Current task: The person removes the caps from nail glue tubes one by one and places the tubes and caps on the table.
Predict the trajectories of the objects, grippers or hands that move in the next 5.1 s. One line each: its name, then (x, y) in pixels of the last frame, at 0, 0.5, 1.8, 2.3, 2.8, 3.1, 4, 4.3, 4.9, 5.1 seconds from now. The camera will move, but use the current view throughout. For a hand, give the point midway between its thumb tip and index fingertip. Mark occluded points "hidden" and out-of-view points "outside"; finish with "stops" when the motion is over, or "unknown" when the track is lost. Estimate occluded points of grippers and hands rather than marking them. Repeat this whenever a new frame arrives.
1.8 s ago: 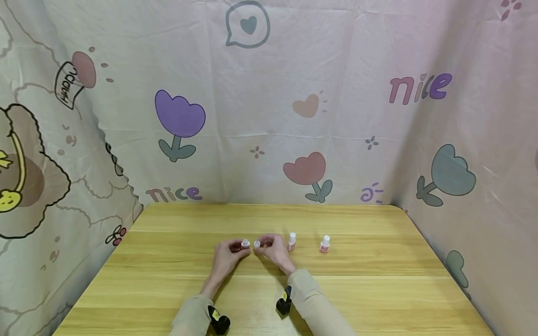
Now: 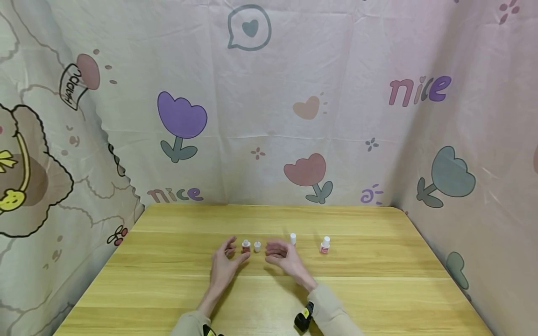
small nail glue bottle with pink label: (293, 244) (293, 244) (293, 244) (292, 246) (292, 245) (292, 245) (287, 252) (284, 255) (280, 259) (280, 259)
white glue cap with brush: (293, 237) (293, 237) (293, 237) (293, 238) (293, 238) (293, 237) (288, 244) (285, 247) (281, 250) (280, 250)
left hand: (235, 248) (237, 249) (281, 246) (287, 245) (290, 245) (290, 246) (285, 254) (283, 258) (279, 263) (278, 263)
right hand: (261, 254) (278, 258) (310, 259) (311, 260) (312, 259) (312, 259) (308, 259) (305, 259) (300, 258) (298, 258)

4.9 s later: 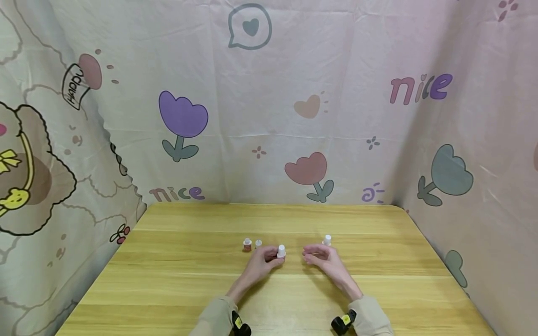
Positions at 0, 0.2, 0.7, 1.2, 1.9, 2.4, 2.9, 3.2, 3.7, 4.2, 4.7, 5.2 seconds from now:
right hand: (301, 256) (299, 256) (294, 255) (289, 251) (276, 254) stops

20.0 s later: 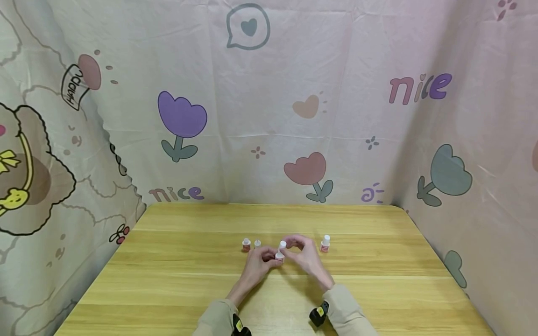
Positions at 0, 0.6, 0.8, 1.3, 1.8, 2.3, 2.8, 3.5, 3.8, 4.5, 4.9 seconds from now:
white glue cap with brush: (282, 245) (283, 244) (284, 243) (285, 242) (289, 240) (292, 238) (297, 237) (294, 238) (294, 239) stops
right hand: (275, 249) (276, 246) (277, 246) (279, 245) (283, 243) (288, 239) (291, 238) (289, 241) stops

